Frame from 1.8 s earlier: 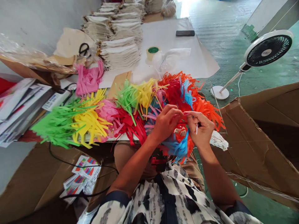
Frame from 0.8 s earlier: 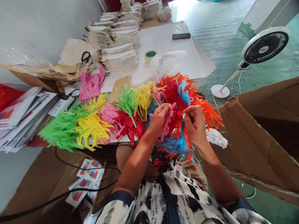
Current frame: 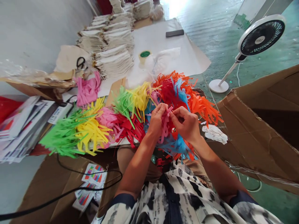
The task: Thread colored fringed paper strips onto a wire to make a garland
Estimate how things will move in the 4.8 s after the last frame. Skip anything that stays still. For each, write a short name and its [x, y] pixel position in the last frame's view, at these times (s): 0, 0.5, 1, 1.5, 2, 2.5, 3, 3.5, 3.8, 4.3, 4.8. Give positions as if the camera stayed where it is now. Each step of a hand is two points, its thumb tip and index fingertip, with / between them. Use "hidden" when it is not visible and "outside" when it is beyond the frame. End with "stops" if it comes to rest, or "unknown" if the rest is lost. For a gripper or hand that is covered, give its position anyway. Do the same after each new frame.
garland of paper tassels on white cord: [180, 144] [180, 143] [181, 143] [182, 143] [181, 144] [181, 144] [181, 139] [186, 137] [183, 138] stops
pink paper tassel: [165, 122] [169, 123] [168, 125] [166, 125] [167, 127] [166, 127] [171, 122] [165, 131] [162, 133] [162, 136] [167, 138]
yellow paper tassel: [142, 94] [142, 94] [142, 94] [142, 94] [142, 94] [142, 94] [142, 94] [142, 94] [142, 93] [152, 97] [159, 106]
left hand: [167, 103]/[165, 111] [174, 108]/[172, 115] [175, 111]/[172, 113] [173, 109]/[171, 111] [176, 111]/[171, 113] [175, 109]/[172, 112] [181, 117]/[180, 115] [156, 123]/[158, 123] [143, 111]/[147, 113] [160, 93]/[162, 90] [178, 109]/[179, 109]
right hand: [170, 114]/[172, 118] [174, 113]/[175, 115] [175, 109]/[178, 114] [172, 112]/[176, 118] [173, 115]/[177, 118] [175, 115]/[177, 114] [188, 103]/[186, 107] [199, 98]/[199, 102] [191, 100]/[192, 105] [186, 103]/[187, 108] [183, 105]/[183, 107]

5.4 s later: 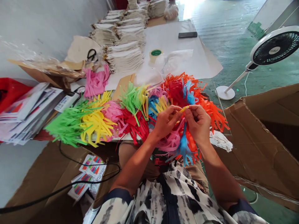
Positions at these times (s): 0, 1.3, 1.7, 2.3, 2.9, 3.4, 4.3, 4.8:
yellow paper tassel: [166, 107] [172, 117] [172, 117] [174, 119] stops
left hand: [184, 114]/[182, 112] [178, 109]/[175, 111] [177, 107]/[175, 111] [179, 109]/[178, 109] [181, 114]/[182, 112] [184, 117]/[179, 114] [177, 107]/[177, 112] [178, 109]/[176, 115]
right hand: [185, 109]/[185, 110] [181, 109]/[182, 111] [175, 113]/[180, 117] [178, 115]/[179, 116] [180, 117]/[179, 116] [184, 114]/[182, 114] [184, 113]/[187, 102] [183, 114]/[188, 101]

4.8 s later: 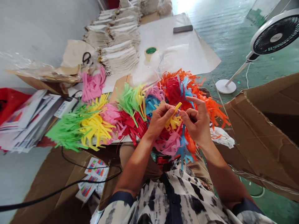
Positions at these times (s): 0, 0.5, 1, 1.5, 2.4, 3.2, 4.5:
yellow paper tassel: [174, 118] [173, 120] [176, 122] [176, 124] [170, 117] [165, 123] [166, 120]
green paper tassel: [128, 98] [128, 98] [128, 98] [128, 98] [128, 98] [124, 100] [158, 101]
left hand: [175, 108]/[174, 114] [175, 108]/[175, 114] [182, 117]/[178, 115] [181, 118]/[181, 115] [186, 119]/[185, 114] [137, 114]/[142, 114] [170, 102]/[169, 101]
right hand: [181, 112]/[185, 98] [181, 114]/[184, 100] [181, 114]/[183, 105] [179, 117]/[179, 104] [185, 107]/[188, 110] [183, 104]/[188, 110] [189, 95]/[195, 100]

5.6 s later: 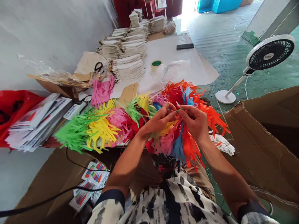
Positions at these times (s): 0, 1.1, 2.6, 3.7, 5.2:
yellow paper tassel: [164, 129] [165, 131] [164, 134] [164, 133] [173, 129]
green paper tassel: [159, 112] [158, 114] [165, 118] [165, 122] [171, 126]
left hand: [180, 112]/[175, 113] [179, 116]/[173, 114] [176, 119]/[172, 117] [174, 111]/[170, 112] [183, 131]/[173, 132]
right hand: [178, 111]/[177, 108] [176, 113]/[177, 111] [174, 112]/[175, 113] [172, 113]/[175, 117] [193, 113]/[190, 117]

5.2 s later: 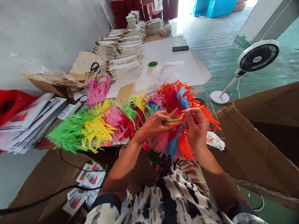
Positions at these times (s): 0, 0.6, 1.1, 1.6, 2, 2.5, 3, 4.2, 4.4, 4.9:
garland of paper tassels on white cord: [178, 141] [175, 153] [177, 153] [175, 145] [174, 143] stops
pink paper tassel: [161, 141] [158, 144] [159, 143] [158, 145] stops
yellow paper tassel: [167, 126] [161, 132] [163, 133] [158, 131] [157, 130] [157, 132] [160, 130] [160, 130] [160, 130] [157, 134]
green paper tassel: [164, 123] [171, 124] [157, 115] [159, 116] [160, 119] stops
orange paper tassel: [208, 118] [202, 114] [200, 113] [149, 103] [153, 116] [153, 117] [155, 119] [152, 117] [152, 117] [156, 119]
left hand: [177, 128]/[168, 129] [188, 114]/[190, 119] [203, 107]/[205, 107] [160, 93]/[161, 89] [172, 113]/[172, 111] [170, 113]/[171, 112] [169, 113]/[172, 111] [163, 112]/[167, 111] [163, 111]/[166, 112] [169, 116]/[167, 114]
right hand: [185, 111]/[183, 115] [181, 133]/[179, 134] [181, 129]/[178, 130] [181, 117]/[179, 119] [174, 111]/[174, 112] [171, 111]/[171, 111] [170, 111]/[171, 113] [165, 112]/[168, 116] [165, 112]/[168, 116] [169, 113]/[170, 114]

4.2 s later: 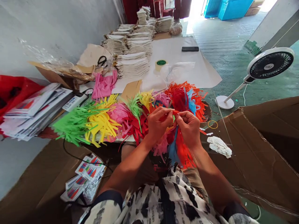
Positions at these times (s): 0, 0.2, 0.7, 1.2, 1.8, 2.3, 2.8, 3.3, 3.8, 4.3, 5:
garland of paper tassels on white cord: [178, 146] [177, 146] [178, 146] [177, 145] [177, 145] [177, 145] [177, 145] [178, 146] [189, 145] [197, 148] [194, 147]
pink paper tassel: [160, 146] [160, 146] [162, 146] [161, 147] [161, 146] [161, 146] [160, 146] [161, 148] [171, 150] [177, 153] [177, 153]
yellow paper tassel: [167, 131] [167, 131] [164, 135] [161, 136] [160, 136] [160, 135] [160, 136] [159, 139] [170, 138] [180, 138] [178, 138]
orange paper tassel: [159, 116] [159, 117] [162, 119] [163, 126] [162, 124] [162, 124] [163, 126] [166, 130] [176, 133] [179, 124] [181, 123]
left hand: [172, 112]/[176, 112] [172, 112]/[174, 113] [177, 117]/[175, 114] [175, 116]/[172, 116] [171, 112]/[170, 114] [170, 113]/[169, 114] [173, 114]/[169, 116] [178, 119]/[173, 116] [188, 129]/[183, 129] [202, 114]/[199, 117] [200, 102]/[202, 103]
right hand: [175, 113]/[176, 117] [174, 113]/[176, 117] [177, 114]/[178, 116] [174, 112]/[176, 115] [171, 116]/[176, 100] [171, 116]/[175, 100] [171, 116]/[174, 104] [175, 115]/[175, 116] [200, 110]/[198, 113] [208, 119]/[205, 120] [206, 116]/[202, 118]

